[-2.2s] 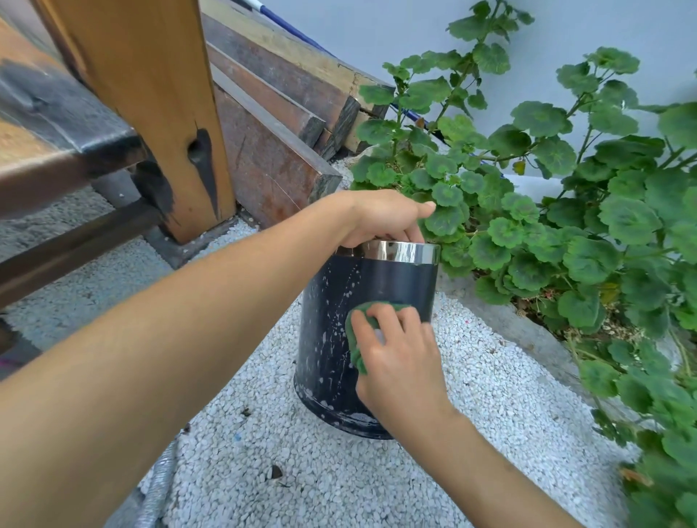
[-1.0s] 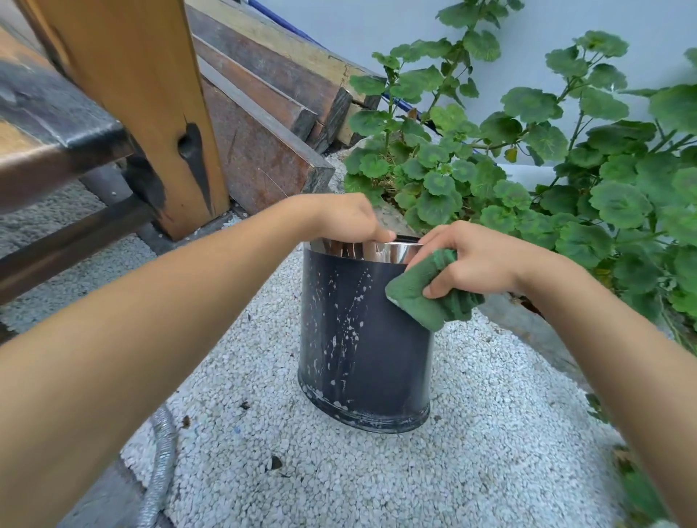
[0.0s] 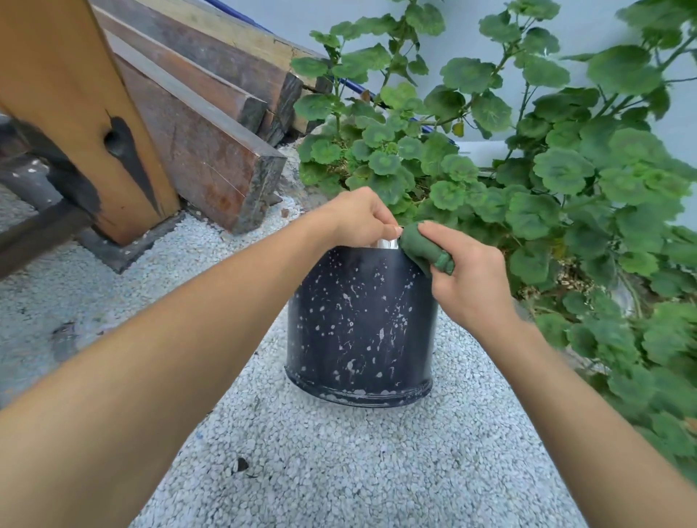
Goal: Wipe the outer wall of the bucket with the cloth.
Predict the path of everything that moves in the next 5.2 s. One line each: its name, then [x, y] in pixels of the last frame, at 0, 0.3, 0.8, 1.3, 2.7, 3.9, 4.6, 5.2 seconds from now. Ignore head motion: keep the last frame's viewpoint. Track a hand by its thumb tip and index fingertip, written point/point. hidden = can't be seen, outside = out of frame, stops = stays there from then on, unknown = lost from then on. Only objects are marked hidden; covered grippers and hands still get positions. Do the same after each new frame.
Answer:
black bucket with chrome rim: [362, 316] [365, 310] [362, 307] [356, 307] [354, 307] [352, 311] [356, 312] [387, 326]
green cloth: [424, 249] [411, 295] [402, 396] [400, 347] [372, 391] [369, 304] [358, 403] [436, 282]
left hand: [401, 231]/[401, 239] [399, 227]/[396, 242] [398, 225]/[381, 246] [344, 222]/[335, 242] [352, 221]/[329, 246] [360, 231]/[331, 244] [318, 239]/[318, 252] [414, 248]/[385, 270]
right hand: [441, 268]/[425, 227] [428, 325]/[410, 284] [420, 449]/[392, 392] [411, 373]/[393, 327] [394, 445]/[368, 404] [389, 342]/[369, 304] [375, 427]/[344, 392] [452, 298]/[444, 264]

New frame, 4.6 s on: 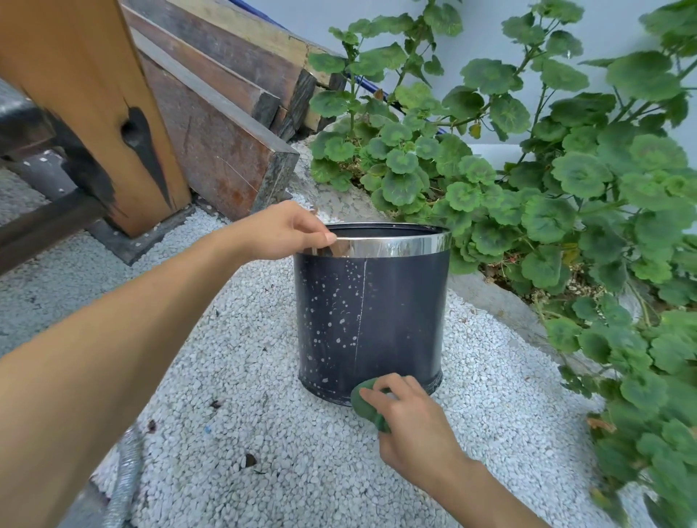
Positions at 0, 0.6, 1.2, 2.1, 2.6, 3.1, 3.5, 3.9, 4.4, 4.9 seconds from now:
black bucket with chrome rim: [371, 310] [404, 325] [401, 318] [393, 314] [392, 315] [391, 313] [393, 317] [389, 316] [401, 326] [401, 316]
green cloth: [370, 402] [454, 283] [427, 318] [417, 331] [405, 258] [398, 351] [395, 409] [402, 364] [431, 262] [415, 344]
left hand: [336, 236]/[335, 249] [433, 248]/[404, 269] [418, 234]/[396, 253] [408, 233]/[391, 246] [399, 213]/[363, 233] [388, 237]/[374, 255] [380, 242]/[371, 255] [380, 237]/[362, 267] [384, 241]/[379, 260] [386, 234]/[385, 252]
right hand: [388, 426]/[357, 390] [469, 299]/[464, 264] [442, 346]/[425, 310] [429, 359]/[416, 320] [426, 281]/[407, 248] [416, 402]/[393, 356] [419, 464]/[391, 416] [412, 394]/[395, 353] [451, 279]/[434, 245] [432, 378]/[411, 339]

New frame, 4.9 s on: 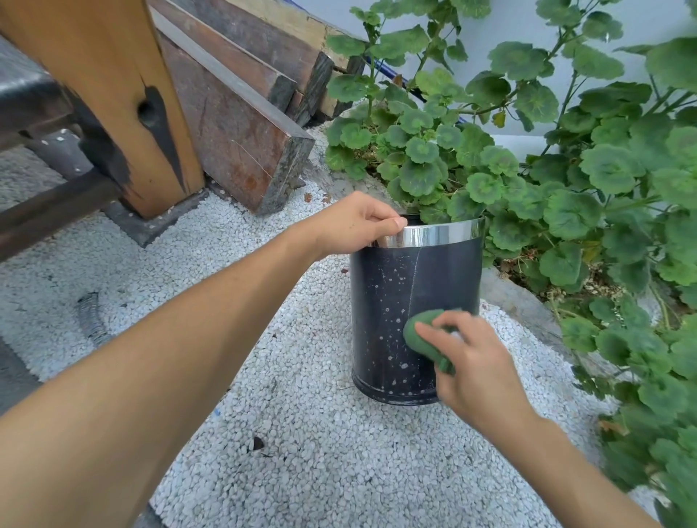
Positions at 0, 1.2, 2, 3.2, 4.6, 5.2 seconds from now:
black bucket with chrome rim: [415, 308] [432, 323] [440, 321] [354, 324] [365, 292] [365, 305]
green cloth: [428, 337] [470, 278] [423, 424] [487, 287] [404, 386] [427, 217]
left hand: [403, 224]/[401, 242] [461, 242]/[418, 240] [471, 250]/[422, 260] [412, 228]/[384, 238] [414, 187]/[371, 194] [404, 200]/[380, 208]
right hand: [444, 372]/[424, 332] [482, 299]/[473, 262] [435, 454]/[412, 413] [492, 292]/[477, 265] [417, 420]/[394, 380] [446, 231]/[428, 195]

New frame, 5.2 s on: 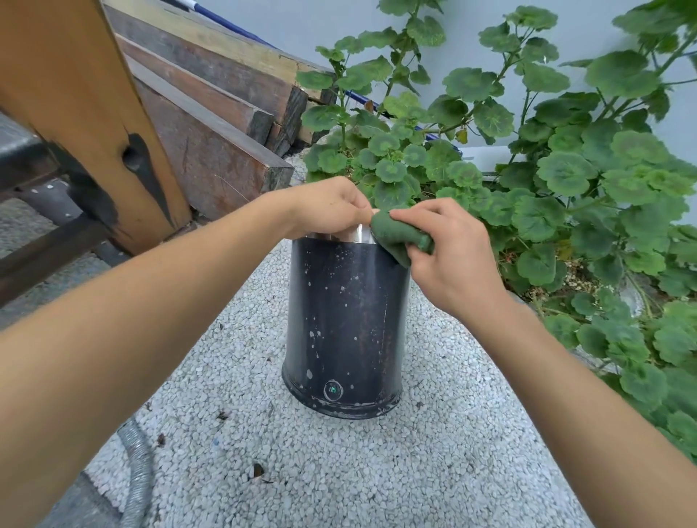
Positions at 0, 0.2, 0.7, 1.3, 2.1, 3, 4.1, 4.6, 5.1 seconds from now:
black bucket with chrome rim: [347, 321] [346, 320] [346, 309] [359, 326] [360, 317] [375, 319] [373, 318] [369, 326] [366, 322]
green cloth: [396, 234] [395, 241] [382, 366] [415, 350] [390, 304] [423, 331] [384, 404] [382, 279] [367, 283]
left hand: [375, 220]/[352, 229] [370, 220]/[354, 236] [378, 206]/[339, 219] [408, 230]/[369, 236] [388, 204]/[381, 229] [373, 222]/[348, 241] [371, 221]/[346, 243] [352, 224]/[337, 245] [355, 227]/[353, 243]
right hand: [415, 246]/[395, 213] [413, 259]/[393, 226] [397, 406]/[373, 364] [425, 372]/[411, 335] [417, 339]/[394, 301] [441, 360]/[423, 322] [409, 461]/[389, 418] [407, 301]/[389, 276] [389, 302]/[375, 285]

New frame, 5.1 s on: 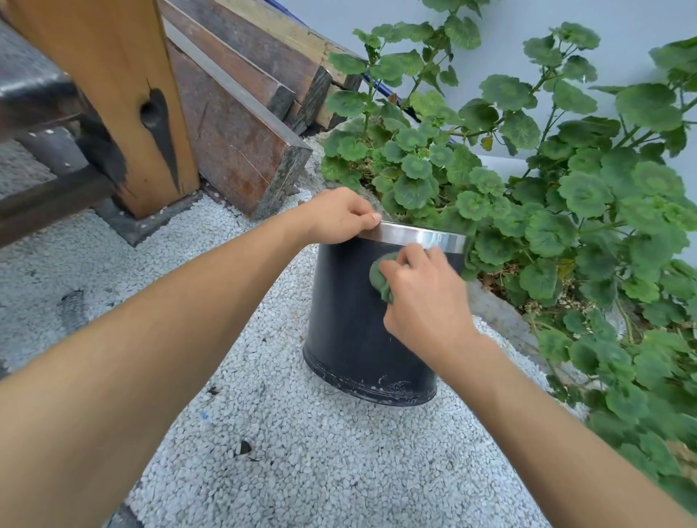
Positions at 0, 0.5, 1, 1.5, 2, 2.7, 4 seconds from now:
black bucket with chrome rim: [376, 314] [386, 312] [402, 315] [404, 311] [409, 315] stops
green cloth: [384, 275] [378, 409] [499, 335] [466, 375] [471, 380] [386, 407] [437, 403]
left hand: [378, 218]/[371, 234] [392, 234]/[377, 241] [426, 244]/[407, 251] [433, 243]/[403, 249] [457, 253]/[426, 259] stops
right hand: [405, 297]/[392, 278] [392, 452]/[374, 410] [503, 345]/[499, 314] [467, 377]/[460, 352] [471, 389]/[463, 371] [385, 449]/[376, 393] [465, 421]/[429, 410]

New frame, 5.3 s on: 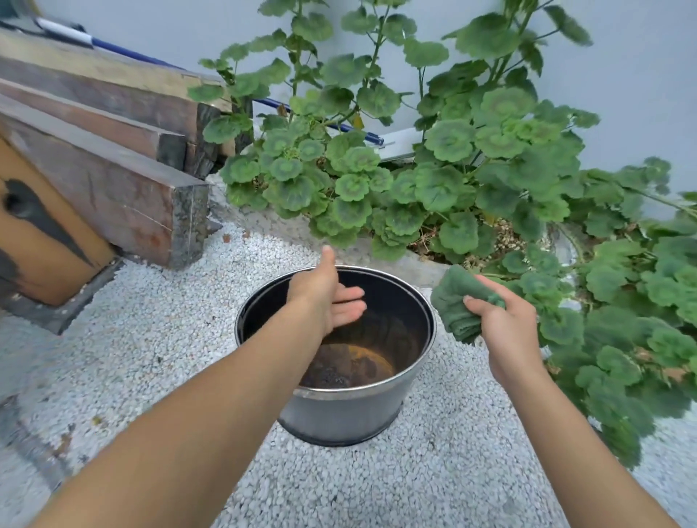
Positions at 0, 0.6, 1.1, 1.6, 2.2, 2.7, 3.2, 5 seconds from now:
black bucket with chrome rim: [337, 354] [337, 354] [256, 267] [187, 305] [214, 337] [213, 328] [211, 323] [201, 320]
green cloth: [461, 302] [460, 295] [422, 304] [354, 338] [325, 363] [322, 375] [258, 417] [221, 416]
left hand: [334, 248]/[347, 288] [335, 265]/[337, 271] [242, 203]/[230, 223] [198, 221]/[179, 234] [210, 273]/[202, 287] [224, 245]/[207, 259] [232, 238]/[215, 252] [213, 241]/[198, 252]
right hand: [466, 301]/[472, 273] [462, 292]/[466, 261] [423, 302]/[428, 266] [354, 335]/[350, 311] [323, 361]/[314, 339] [317, 372]/[325, 347] [244, 430]/[265, 384] [247, 440]/[220, 447]

